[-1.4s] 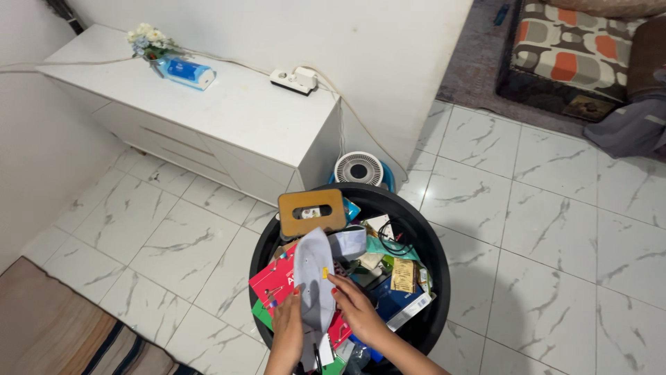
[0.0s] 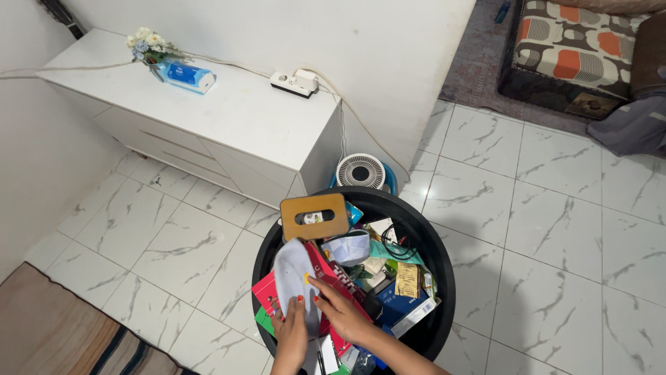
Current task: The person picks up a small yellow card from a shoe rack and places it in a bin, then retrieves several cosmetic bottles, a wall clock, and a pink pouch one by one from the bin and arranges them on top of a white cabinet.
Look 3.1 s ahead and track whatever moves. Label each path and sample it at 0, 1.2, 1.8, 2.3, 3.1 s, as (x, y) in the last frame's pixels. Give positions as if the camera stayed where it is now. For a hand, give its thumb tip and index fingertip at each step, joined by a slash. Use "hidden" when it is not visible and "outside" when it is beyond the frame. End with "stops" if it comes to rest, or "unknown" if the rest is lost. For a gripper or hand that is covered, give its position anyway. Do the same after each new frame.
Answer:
red book: (325, 294) (309, 304) (319, 295) stops
left hand: (302, 308)/(299, 298) (338, 284)/(338, 272) (388, 300)/(382, 273) (389, 290)/(382, 283) (389, 285)/(380, 278)
right hand: (316, 301)/(310, 279) (417, 276)/(407, 269) (429, 305)/(422, 298) (416, 305)/(406, 308) (419, 301)/(406, 303)

